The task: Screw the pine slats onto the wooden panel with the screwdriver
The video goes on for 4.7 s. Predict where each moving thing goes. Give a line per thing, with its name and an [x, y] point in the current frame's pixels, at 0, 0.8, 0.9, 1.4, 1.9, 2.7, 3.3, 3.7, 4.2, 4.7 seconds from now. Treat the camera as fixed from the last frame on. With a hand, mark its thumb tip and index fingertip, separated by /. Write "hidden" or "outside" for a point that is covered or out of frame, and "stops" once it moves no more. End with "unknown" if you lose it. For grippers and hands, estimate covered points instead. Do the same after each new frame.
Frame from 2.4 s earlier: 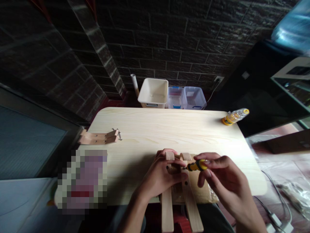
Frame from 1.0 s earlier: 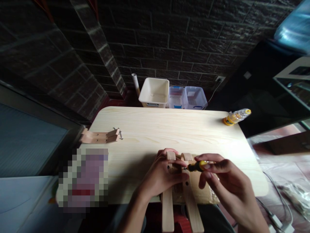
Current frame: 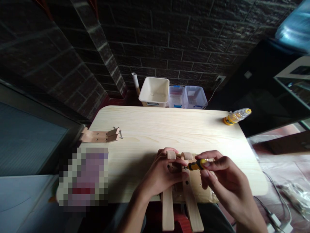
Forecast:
right hand: [204, 175]/[206, 173] [204, 176]/[204, 174] [203, 177]/[204, 173] [202, 174]/[201, 171] [201, 175]/[200, 172] [201, 176]/[199, 170] [203, 175]/[201, 170] stops

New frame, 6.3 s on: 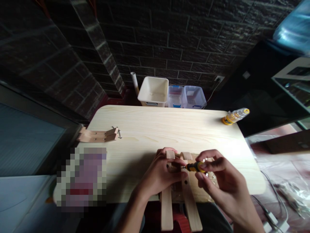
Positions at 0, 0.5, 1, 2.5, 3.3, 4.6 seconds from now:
right hand: [200, 176]/[202, 174] [200, 175]/[200, 170] [202, 173]/[200, 168] [201, 173]/[202, 170] [200, 173]/[204, 170] [201, 173]/[197, 166]

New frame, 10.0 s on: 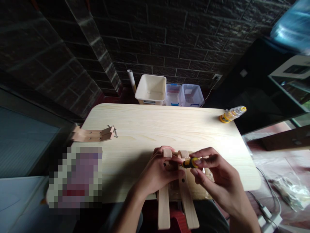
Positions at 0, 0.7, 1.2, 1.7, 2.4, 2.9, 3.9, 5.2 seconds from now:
yellow and black screwdriver: [191, 163] [192, 162] [192, 162] [192, 162] [192, 162] [192, 162] [194, 166] [217, 162]
left hand: [184, 174]/[184, 164] [185, 174]/[184, 164] [185, 174]/[185, 164] [185, 175]/[184, 164] [185, 174]/[184, 163] [186, 175]/[184, 164] [185, 174]/[183, 162] [183, 157]/[186, 154]
right hand: [195, 173]/[197, 170] [198, 172]/[199, 167] [199, 173]/[200, 168] [199, 172]/[199, 169] [197, 173]/[199, 169] [198, 172]/[200, 167] [197, 170]/[200, 166] [240, 154]/[229, 152]

